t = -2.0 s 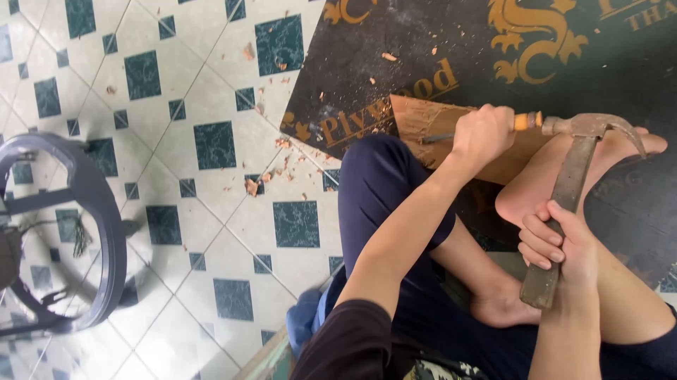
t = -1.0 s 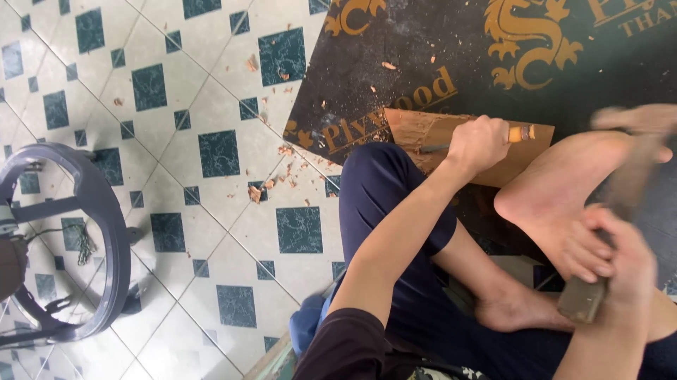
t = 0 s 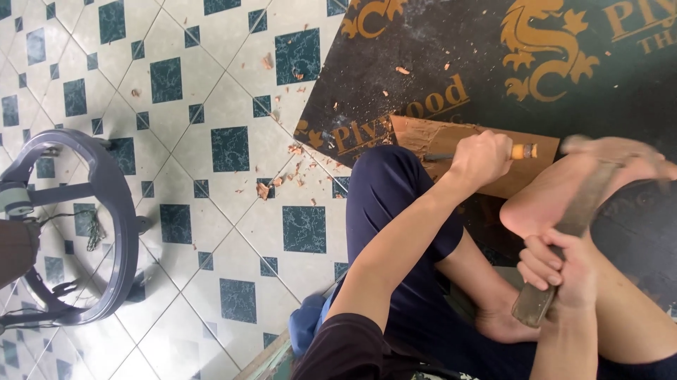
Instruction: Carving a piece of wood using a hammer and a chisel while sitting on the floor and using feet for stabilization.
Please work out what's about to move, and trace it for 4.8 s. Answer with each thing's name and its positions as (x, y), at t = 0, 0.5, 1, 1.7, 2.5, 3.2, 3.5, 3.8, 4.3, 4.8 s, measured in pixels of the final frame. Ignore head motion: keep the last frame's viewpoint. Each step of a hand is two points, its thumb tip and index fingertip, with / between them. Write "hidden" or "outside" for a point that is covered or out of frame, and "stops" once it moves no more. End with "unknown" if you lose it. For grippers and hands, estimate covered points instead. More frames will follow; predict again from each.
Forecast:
claw hammer with wooden handle: (584, 206) (587, 207) (557, 205) (610, 206) (669, 277) outside outside outside outside outside
chisel with orange handle: (481, 154) (480, 153) (481, 150) (471, 152) (476, 151) (545, 165) (554, 159) (564, 151) (568, 150) (567, 157)
carved wooden board: (473, 155) (473, 155) (473, 155) (473, 155) (475, 156) (544, 170) (558, 166) (568, 161) (576, 160) (586, 166)
left hand: (504, 155)/(496, 155) (501, 150)/(493, 152) (497, 148)/(490, 149) (493, 152)/(485, 153) (472, 179)/(513, 108) (527, 197)/(606, 140) (537, 190)/(598, 140) (547, 186)/(601, 139) (607, 167)/(600, 146) (599, 177)/(588, 161)
right hand: (549, 234)/(556, 243) (549, 238)/(551, 242) (533, 235)/(536, 241) (560, 235)/(569, 252) (622, 292)/(617, 302) outside outside outside outside outside

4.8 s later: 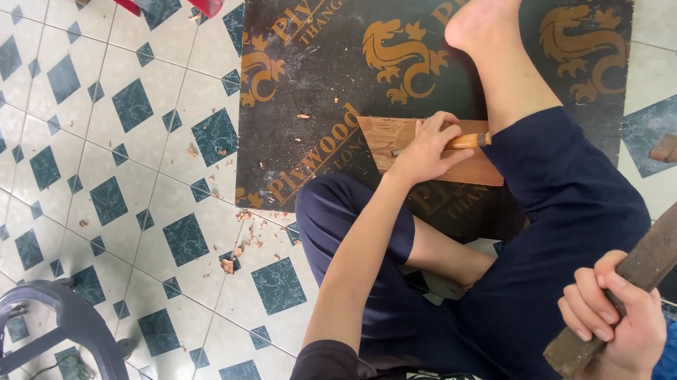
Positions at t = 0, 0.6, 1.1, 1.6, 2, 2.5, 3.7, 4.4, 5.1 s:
claw hammer with wooden handle: (645, 264) (604, 244) (558, 219) (520, 206) (506, 207) (495, 202) (537, 217) (543, 214) (502, 196)
carved wooden board: (436, 150) (420, 143) stops
left hand: (469, 152)/(458, 143) (485, 150)/(470, 132) (481, 163)/(470, 165) (478, 155)/(470, 155) (476, 154)/(468, 155) (466, 155)/(458, 154) (464, 136)/(456, 138) (467, 134)/(459, 133) (469, 147)/(458, 150)
right hand: (615, 270)/(602, 279) (574, 249)/(564, 258) (523, 253)/(520, 254) (490, 236)/(488, 237) (476, 234)/(475, 236) (470, 232)/(468, 234) (499, 243)/(497, 244) (507, 240)/(504, 239) (480, 220)/(479, 230)

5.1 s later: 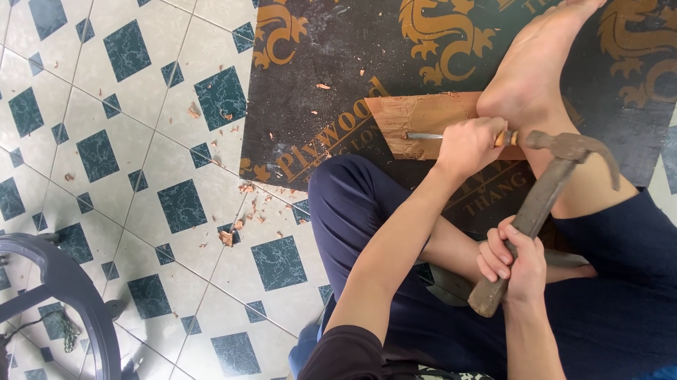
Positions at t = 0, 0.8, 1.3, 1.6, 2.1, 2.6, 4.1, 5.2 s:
claw hammer with wooden handle: (540, 203) (533, 198) (523, 193) (541, 201) (525, 199) (523, 200) (593, 169) (552, 205)
chisel with orange handle: (462, 137) (460, 133) (455, 130) (453, 134) (452, 134) (449, 137) (382, 111) (444, 157)
left hand: (500, 138)/(488, 140) (503, 133)/(487, 131) (497, 124)/(482, 132) (485, 136)/(479, 138) (483, 140)/(476, 140) (482, 136)/(475, 140) (410, 100)/(395, 124) (462, 177)/(457, 178)
right hand: (509, 226)/(508, 237) (506, 222)/(506, 227) (497, 221)/(497, 224) (517, 231)/(521, 241) (499, 226)/(503, 234) (493, 224)/(495, 224) (580, 161)/(585, 155) (512, 239)/(512, 242)

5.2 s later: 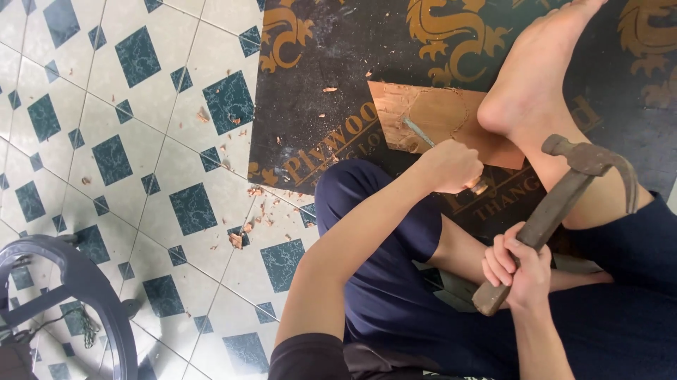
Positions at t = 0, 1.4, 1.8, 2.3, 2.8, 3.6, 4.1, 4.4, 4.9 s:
claw hammer with wooden handle: (554, 208) (547, 218) (539, 218) (538, 190) (596, 207) (531, 197) (625, 244) (512, 206) (502, 214)
chisel with orange handle: (446, 156) (457, 150) (457, 131) (456, 132) (453, 131) (452, 137) (447, 138) stops
left hand: (464, 177)/(458, 178) (488, 164)/(493, 157) (494, 121)/(483, 127) (505, 122)/(485, 129) (487, 123)/(479, 125) (498, 134)/(469, 141) (495, 134)/(466, 145) (477, 148)/(467, 145) (463, 146)/(462, 145)
right hand: (512, 242)/(512, 245) (511, 244)/(508, 243) (505, 246)/(502, 246) (507, 224)/(504, 227) (564, 222)/(558, 230) (508, 229)/(507, 236) (584, 253)/(579, 258) (488, 232)/(492, 238) (477, 236)/(477, 242)

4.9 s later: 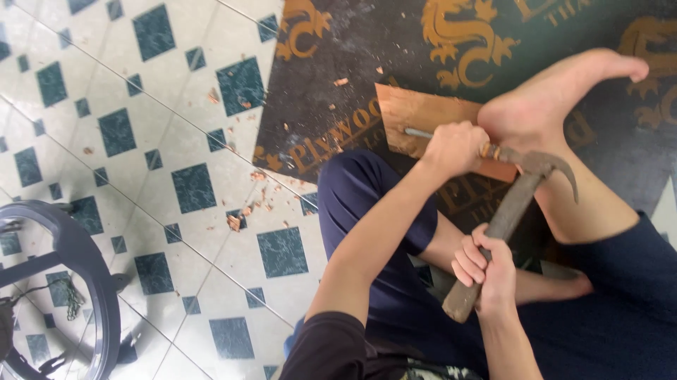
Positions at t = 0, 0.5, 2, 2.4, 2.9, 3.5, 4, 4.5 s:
claw hammer with wooden handle: (508, 216) (619, 204) (623, 198) (604, 213) hidden hidden hidden hidden
chisel with orange handle: (457, 144) (411, 114) (341, 124) (346, 129) (350, 127) (357, 122) (362, 124) (368, 121)
carved wooden board: (449, 128) (449, 128) (449, 128) (449, 128) (449, 128) (425, 120) (445, 124) (448, 125)
left hand: (472, 151)/(471, 149) (434, 120)/(416, 125) (388, 130)/(361, 121) (383, 131)/(373, 127) (395, 128)/(374, 125) (407, 125)/(378, 121) (397, 127)/(381, 117) (406, 131)/(392, 115)
right hand: (482, 237)/(482, 242) (613, 194)/(608, 206) (622, 185)/(619, 190) (624, 186)/(614, 197) (528, 27)/(556, 6) (517, 32)/outside (478, 59)/outside (563, 24)/(523, 10)

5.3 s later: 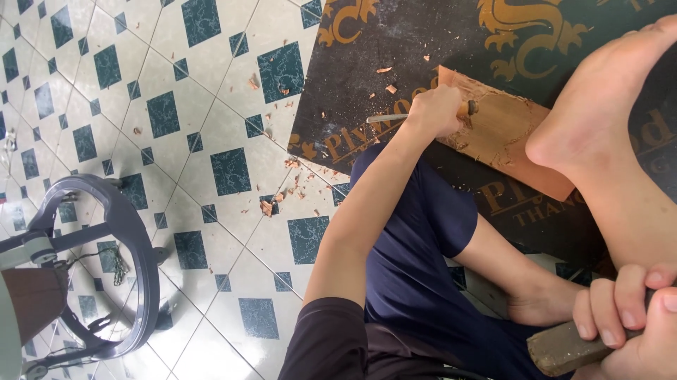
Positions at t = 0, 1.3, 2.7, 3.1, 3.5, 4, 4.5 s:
claw hammer with wooden handle: (619, 330) (654, 283) (654, 239) (647, 242) (645, 236) (661, 222) (629, 194)
chisel with orange handle: (424, 113) (406, 104) (519, 139) (528, 136) (528, 130) (534, 115) (533, 113)
left hand: (451, 123)/(447, 114) (439, 119)/(431, 89) (572, 144)/(550, 143) (577, 146)/(557, 141) (568, 139)/(559, 138) (577, 117)/(569, 115) (578, 118)/(572, 115)
right hand: (615, 41)/(632, 0) (646, 265)/(633, 265) outside outside outside (631, 220)/(623, 229) (584, 231)/(578, 237)

